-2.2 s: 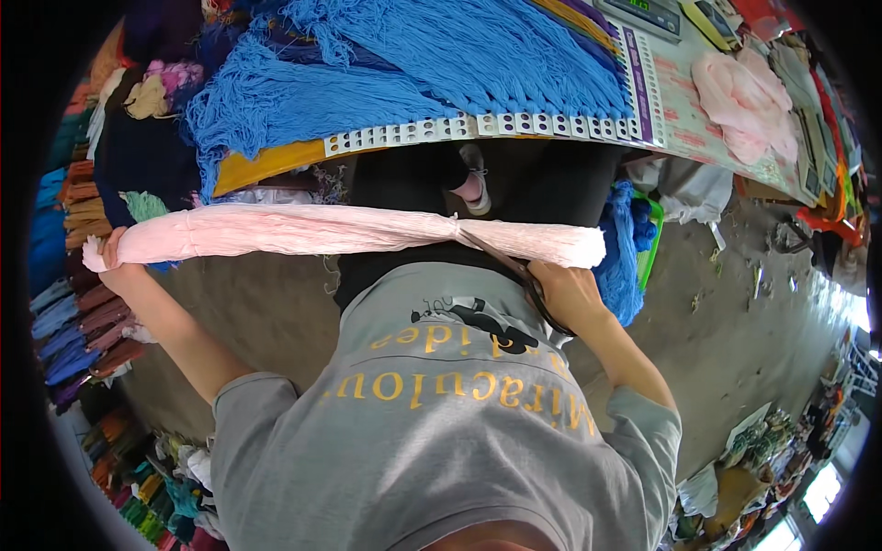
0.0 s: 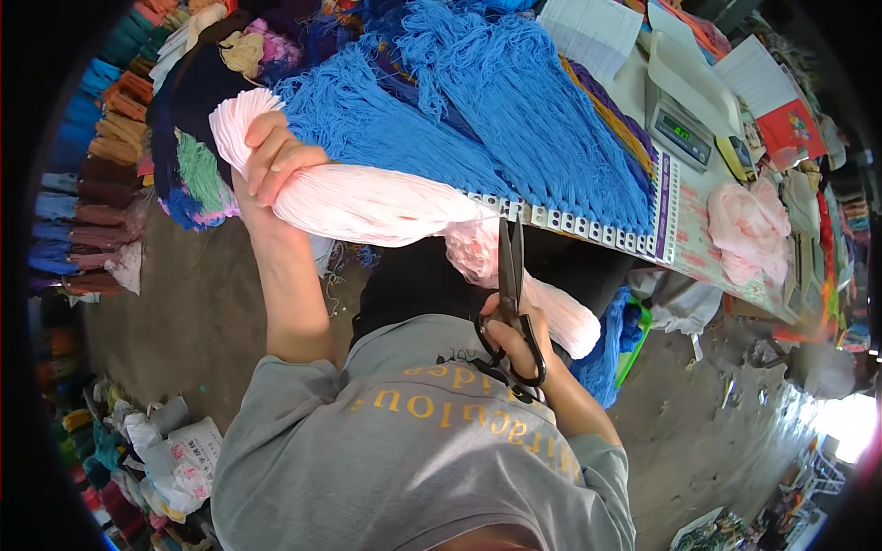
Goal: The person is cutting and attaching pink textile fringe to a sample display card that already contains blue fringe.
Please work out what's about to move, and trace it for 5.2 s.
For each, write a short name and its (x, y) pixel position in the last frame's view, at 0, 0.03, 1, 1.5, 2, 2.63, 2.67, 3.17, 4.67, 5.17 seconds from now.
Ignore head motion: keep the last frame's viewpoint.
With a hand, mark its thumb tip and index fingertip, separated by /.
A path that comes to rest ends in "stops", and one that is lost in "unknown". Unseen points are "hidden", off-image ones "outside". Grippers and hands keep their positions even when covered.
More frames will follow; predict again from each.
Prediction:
thick pink yarn skein: (407, 211) (409, 212) (412, 233) (359, 220) (390, 190) (542, 337) (539, 331) (516, 309) (523, 316) (529, 319)
black-handled scissors: (510, 306) (511, 305) (628, 91) (637, 96) (650, 104) stops
left hand: (261, 117)/(249, 145) (265, 119)/(255, 146) (225, 141)/(228, 166) (184, 133)/(189, 127) unknown
right hand: (487, 328)/(486, 312) (487, 327)/(486, 310) (627, 98)/(634, 99) (601, 69)/(606, 68) (530, 258)/(486, 329) (597, 332)/(576, 331) (598, 319)/(583, 305) (546, 301)/(537, 281) (550, 308)/(539, 290) (562, 314)/(542, 303)

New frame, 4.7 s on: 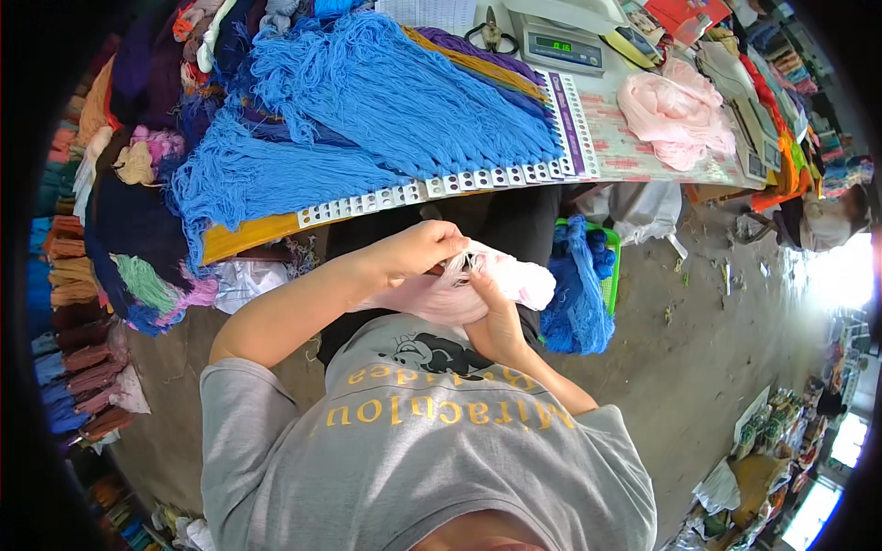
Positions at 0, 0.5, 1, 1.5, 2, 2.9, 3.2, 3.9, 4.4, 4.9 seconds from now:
thick pink yarn skein: (455, 291) (460, 293) (481, 313) (620, 265) (722, 316) (564, 301) (580, 304) (750, 161) (732, 76) (686, 94)
thin bunch of pink yarn: hidden hidden (422, 254) (179, 167) (137, 279) (491, 244) (507, 261) (237, 318) (234, 323) (248, 314)
left hand: (469, 248)/(464, 261) (476, 233)/(473, 246) (412, 249)/(405, 258) (106, 194)/(109, 188) (60, 352)/(78, 338) (592, 265)/(583, 246) (582, 275)/(594, 247) (143, 313)/(151, 299) (166, 310)/(173, 298) (177, 302)/(182, 293)
right hand: (477, 272)/(461, 259) (490, 274)/(466, 271) (597, 310)/(572, 302) (795, 317)/(792, 317) (800, 303)/(794, 253) (597, 316)/(650, 253) (595, 281)/(606, 242) unknown

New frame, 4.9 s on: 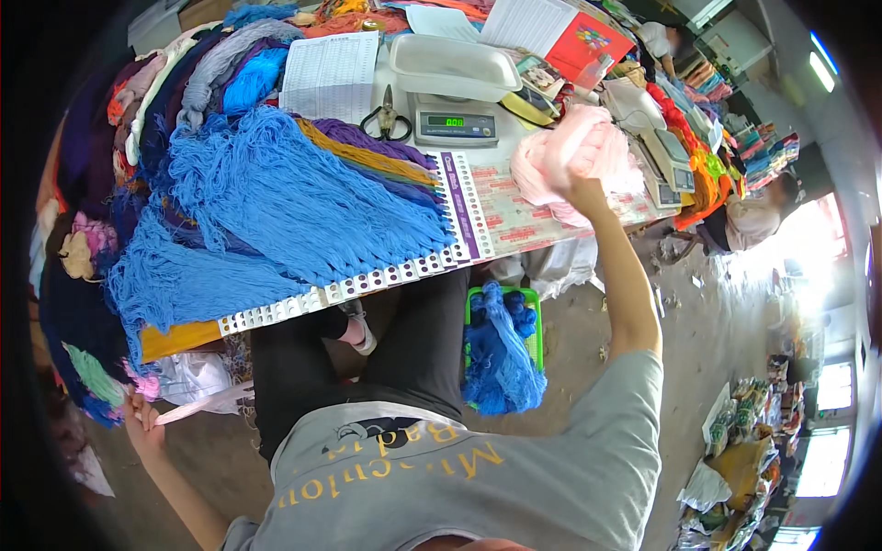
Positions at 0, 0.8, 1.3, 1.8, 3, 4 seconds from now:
thick pink yarn skein: (586, 149) (571, 161) (554, 171) (547, 175) stops
thin bunch of pink yarn: (190, 408) (167, 399) (107, 414) (224, 376) (226, 354) (226, 365)
left hand: (125, 394)/(129, 386) (130, 381)/(134, 361) (52, 360)/(67, 354) (230, 342)/(268, 332) (207, 284)/(237, 281) (224, 316)/(233, 316)
right hand: (558, 189)/(564, 175) (579, 205)/(593, 179) (472, 219)/(470, 192) (270, 364)/(267, 363) (295, 302)/(298, 301) (237, 307)/(243, 308)

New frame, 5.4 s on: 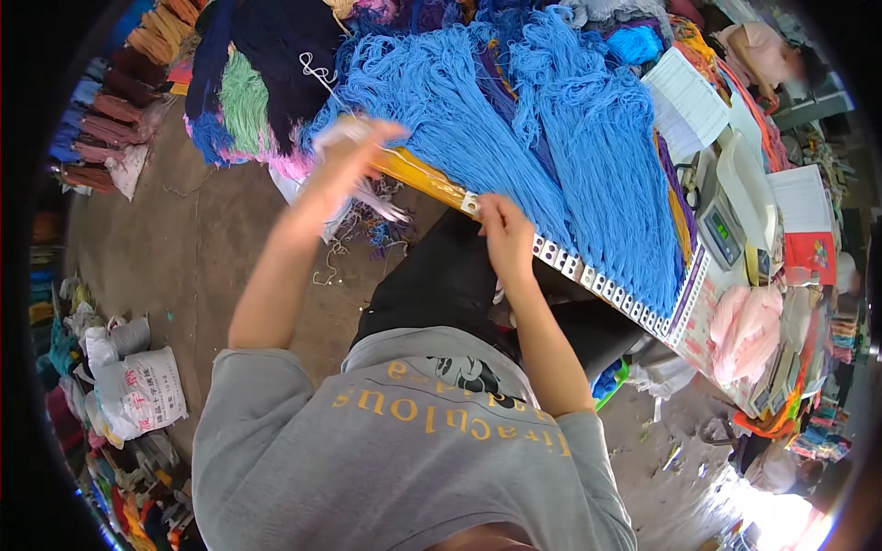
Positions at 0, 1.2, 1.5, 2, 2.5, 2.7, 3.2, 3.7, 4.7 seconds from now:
thin bunch of pink yarn: (351, 179) (358, 201) (419, 238) (428, 230) (440, 219) (435, 218) (447, 208) (331, 168) (442, 218)
left hand: (376, 128)/(387, 144) (379, 154)/(405, 161) (462, 185)/(474, 202) (481, 202)/(481, 208) (479, 201)/(476, 211) (473, 199)/(467, 207) (467, 213)/(472, 210) (306, 95)/(316, 98) (456, 185)/(487, 207)
right hand: (477, 205)/(472, 207) (638, 278)/(638, 271) (496, 205)/(494, 210) (495, 202)/(494, 206) (497, 202)/(498, 204) (491, 204)/(493, 206) (485, 204)/(486, 206) (487, 205)/(490, 211) (463, 229)/(460, 225)

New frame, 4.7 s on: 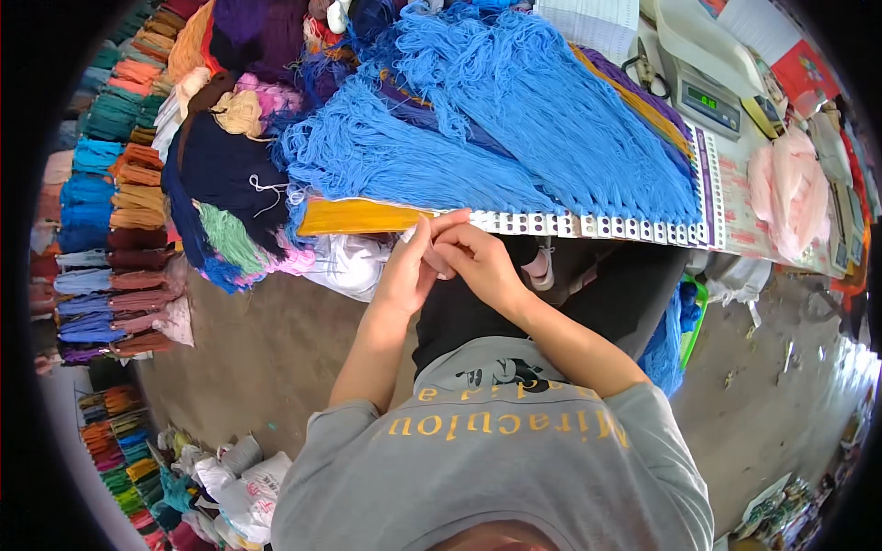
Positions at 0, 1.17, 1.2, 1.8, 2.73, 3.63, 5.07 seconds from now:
thin bunch of pink yarn: (420, 248) (418, 257) (422, 259) (434, 255) (421, 233) (388, 218) (427, 240)
left hand: (415, 215)/(457, 216) (408, 216)/(433, 212) (418, 214)/(444, 215) (462, 215)/(470, 218) (446, 214)/(454, 214) (364, 180)/(375, 172) (402, 195)/(434, 204)
right hand: (445, 247)/(442, 245) (530, 213)/(531, 202) (506, 215)/(507, 208) (481, 210)/(482, 214) (478, 210)/(480, 215) (477, 214)/(481, 218) (486, 246)/(480, 248)

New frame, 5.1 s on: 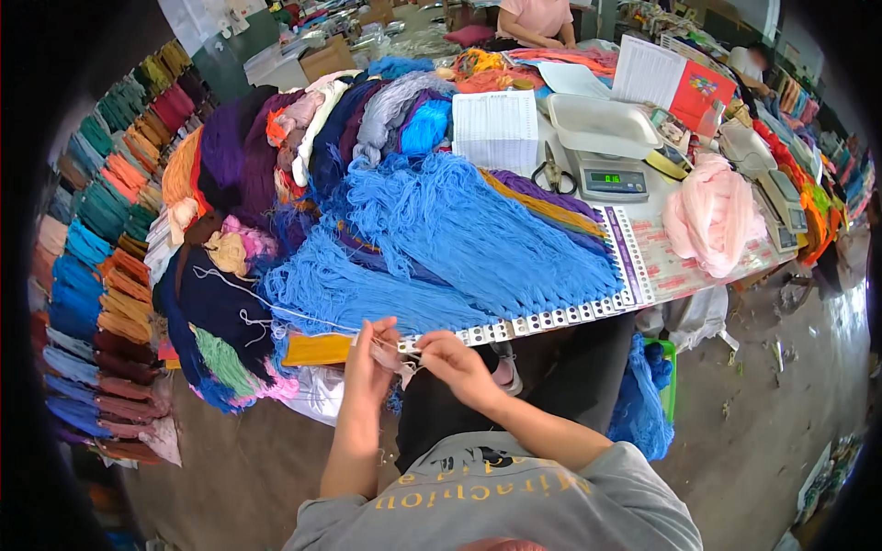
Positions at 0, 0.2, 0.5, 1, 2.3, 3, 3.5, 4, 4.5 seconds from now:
thin bunch of pink yarn: (387, 357) (345, 367) (337, 369) (405, 372) (386, 355) (317, 362) (405, 353) (334, 368) (413, 375)
white perforated sample card: (462, 336) (462, 336) (462, 336) (457, 334) (440, 336) (436, 334) (426, 333) (426, 333) (452, 333)
left hand: (363, 321)/(390, 327) (296, 337)/(304, 336) (289, 338)/(310, 325) (416, 330)/(431, 340) (395, 317)/(399, 323) (254, 301)/(258, 297) (396, 317)/(424, 323) (281, 335)/(298, 320) (426, 328)/(439, 333)
right hand: (432, 353)/(428, 356) (613, 295)/(610, 299) (613, 290)/(613, 281) (443, 326)/(446, 330) (440, 331)/(446, 333) (442, 327)/(444, 333) (431, 348)/(429, 353) (674, 284)/(669, 279) (452, 325)/(454, 329)

